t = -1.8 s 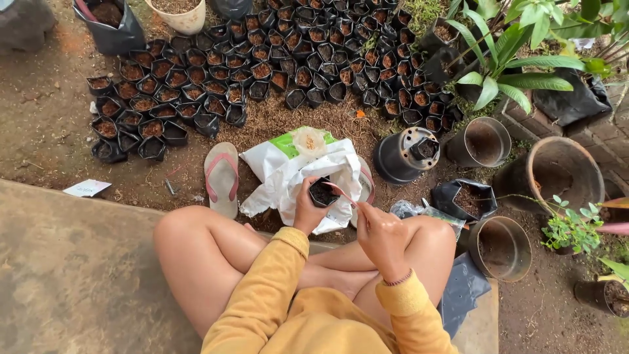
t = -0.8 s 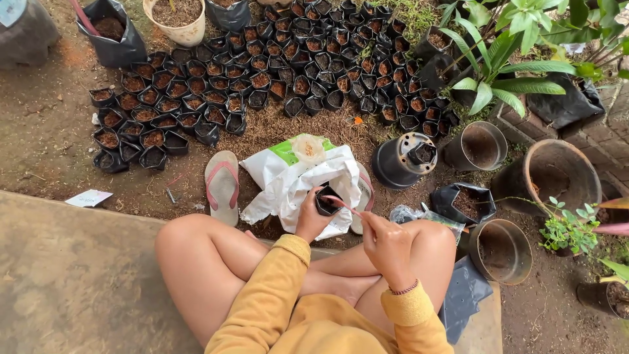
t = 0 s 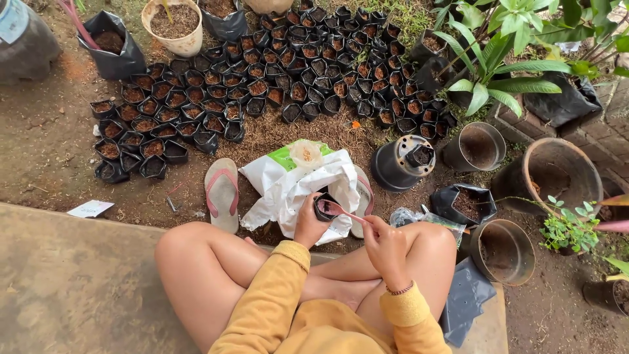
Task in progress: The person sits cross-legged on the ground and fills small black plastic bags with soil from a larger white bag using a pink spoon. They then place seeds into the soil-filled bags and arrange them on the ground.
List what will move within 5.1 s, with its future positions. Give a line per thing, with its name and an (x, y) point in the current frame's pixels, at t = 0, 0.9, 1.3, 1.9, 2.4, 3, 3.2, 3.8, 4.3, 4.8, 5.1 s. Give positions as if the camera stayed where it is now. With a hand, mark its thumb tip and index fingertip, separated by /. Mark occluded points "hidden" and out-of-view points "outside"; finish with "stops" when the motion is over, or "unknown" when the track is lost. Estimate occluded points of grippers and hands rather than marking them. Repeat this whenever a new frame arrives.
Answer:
small black soil-filled planting bag: (326, 207) (324, 206) (328, 205) (333, 208) (337, 209) (338, 210) (339, 210) (339, 210) (340, 211) (337, 212) (331, 205)
right hand: (364, 223)/(362, 221) (355, 219)/(351, 217) (329, 180)/(331, 181) (305, 153)/(305, 155) (307, 164)/(308, 156) (305, 160)/(307, 160) (305, 159)/(307, 158) (305, 156)/(307, 155) (307, 156)/(307, 156) (304, 154)/(306, 155) (313, 144)/(312, 144)

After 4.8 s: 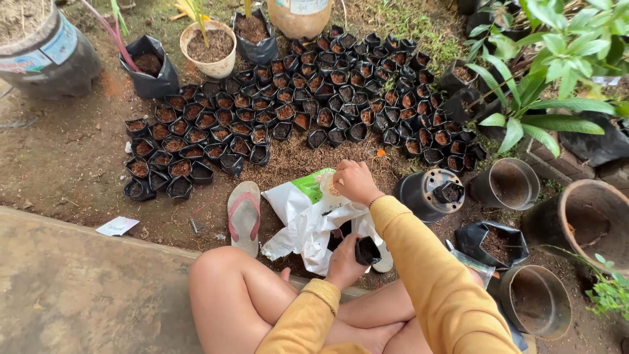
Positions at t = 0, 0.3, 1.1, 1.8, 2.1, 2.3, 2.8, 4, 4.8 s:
small black soil-filled planting bag: (368, 251) (361, 243) (352, 246) (355, 245) (354, 246) (353, 246) (350, 246) (356, 241) (357, 242)
pinch of small pale seeds: (334, 182) (348, 179) (362, 244) (362, 239) (362, 240) (364, 240) (359, 240) stops
left hand: (368, 260)/(363, 240) (367, 255)/(358, 233) stops
right hand: (335, 186)/(337, 187) (348, 181)/(347, 181) (362, 245)/(365, 248) (363, 241)/(363, 243) (364, 240)/(365, 242) (365, 241)/(365, 242) (361, 242)/(361, 243) (351, 194)/(352, 195) (385, 211)/(385, 214)

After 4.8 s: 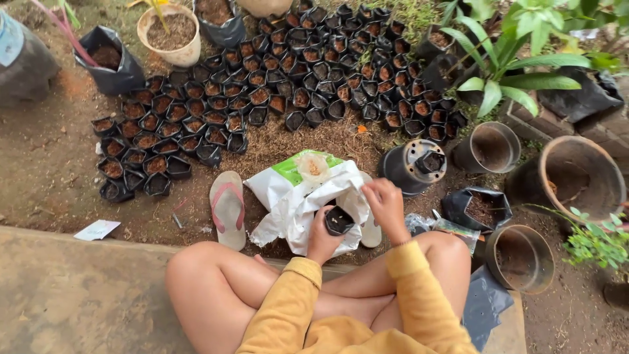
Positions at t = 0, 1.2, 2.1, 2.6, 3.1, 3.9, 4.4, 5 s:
pink plastic spoon: hidden hidden hidden (365, 222) (360, 219) (346, 226) (349, 224) (348, 221)
small black soil-filled planting bag: (338, 220) (334, 220) (323, 215) (322, 215) (330, 215) stops
pinch of small pale seeds: (338, 221) (334, 221) (322, 215) (321, 215) hidden hidden hidden hidden
left hand: (345, 232)/(335, 210) (347, 231)/(331, 207) (340, 220)/(316, 203) (339, 219)/(317, 203) (345, 226)/(326, 206) stops
right hand: (361, 187)/(362, 190) (337, 234)/(344, 232) (348, 230)/(348, 231) (387, 226)/(382, 226) (382, 232)/(375, 227) (379, 239)/(366, 235) (376, 235)/(370, 232) (377, 233)/(371, 230)

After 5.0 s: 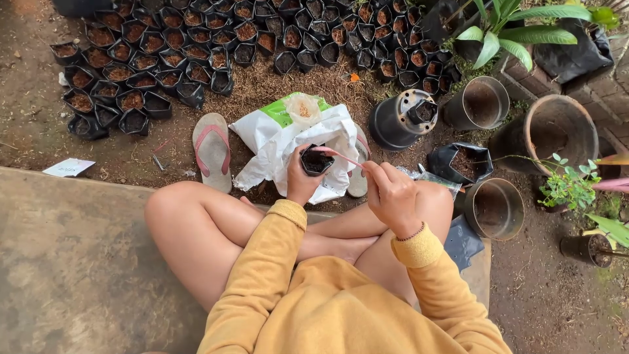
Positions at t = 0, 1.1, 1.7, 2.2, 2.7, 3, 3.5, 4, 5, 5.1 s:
pink plastic spoon: (340, 155) (358, 163) (335, 162) (338, 163) (351, 167) (351, 167) (347, 166) (339, 161) hidden hidden
small black soil-filled planting bag: (316, 160) (314, 163) (306, 151) (245, 71) (250, 71) (250, 67) (252, 65) (249, 69) stops
left hand: (329, 169)/(313, 148) (329, 171)/(309, 151) (327, 174)/(305, 141) (264, 79)/(239, 58) (261, 79)/(241, 62) (260, 76)/(245, 61) (257, 76)/(245, 49) (252, 58)/(247, 54) (327, 163)/(325, 166) (327, 163)/(326, 168)
right hand: (368, 169)/(363, 166) (384, 175)/(374, 171) (348, 165)/(341, 164) (371, 161)/(362, 161) (378, 157)/(371, 156) (378, 157)/(372, 155) (375, 155)/(368, 153) (368, 152)/(361, 152) (333, 176)/(336, 174) (349, 161)/(350, 165)

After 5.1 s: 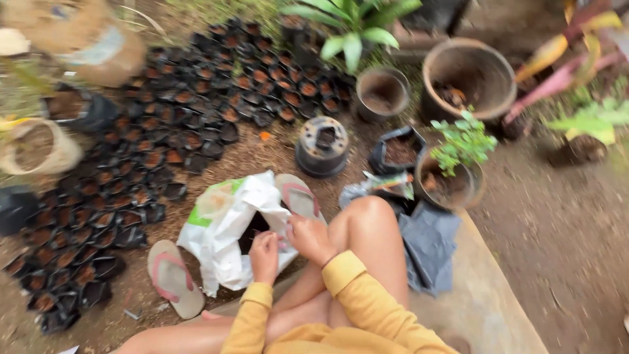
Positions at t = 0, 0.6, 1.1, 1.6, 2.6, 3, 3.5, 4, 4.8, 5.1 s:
small empty black planting bag: hidden (357, 203) (357, 203) (357, 203) (357, 201) (350, 203) (337, 207) (317, 212) (300, 229) (295, 241)
left hand: (276, 235)/(279, 239) (337, 195)/(340, 195) (343, 212)/(345, 208) (347, 211)/(353, 202) (349, 207)/(350, 198) (335, 156)/(362, 143) (359, 221)/(407, 206) (297, 218)/(301, 207) (280, 233)/(275, 244) (271, 240)/(278, 247)
right hand: (289, 227)/(293, 227) (370, 195)/(367, 195) (365, 202)/(368, 203) (366, 197)/(367, 198) (368, 195)/(372, 196) (371, 194)/(376, 197) (389, 174)/(391, 176) (337, 209)/(338, 211) (318, 229)/(325, 216) (315, 233)/(303, 229)

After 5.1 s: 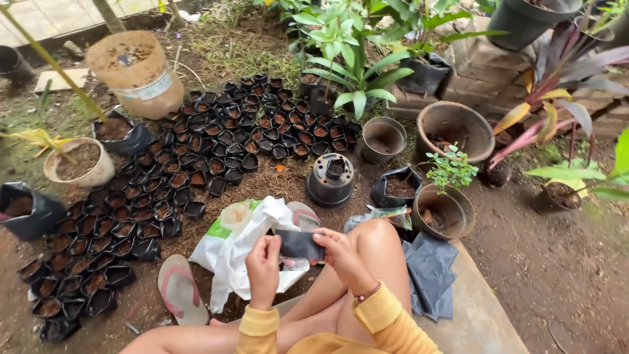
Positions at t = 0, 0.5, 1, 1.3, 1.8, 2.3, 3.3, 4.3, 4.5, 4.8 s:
small empty black planting bag: (299, 245) (287, 254) (302, 257) (295, 255) (299, 253) (302, 256) (289, 250) (290, 262) stops
left hand: (278, 239)/(284, 247) (281, 258)/(270, 245) (309, 269)/(303, 259) (291, 262)/(292, 257) (299, 259)/(297, 258) (304, 264)/(296, 270) (274, 251)/(272, 252) (286, 258)/(284, 255) (280, 257)/(287, 264) (278, 256)/(288, 256)
right hand: (317, 237)/(307, 234) (302, 249)/(306, 254) (303, 243)/(304, 256) (300, 253)/(299, 254) (308, 261)/(305, 255) (308, 259)/(307, 256) (304, 268)/(304, 264) (294, 249)/(297, 251) (295, 250)/(300, 258) (300, 247)/(300, 258)

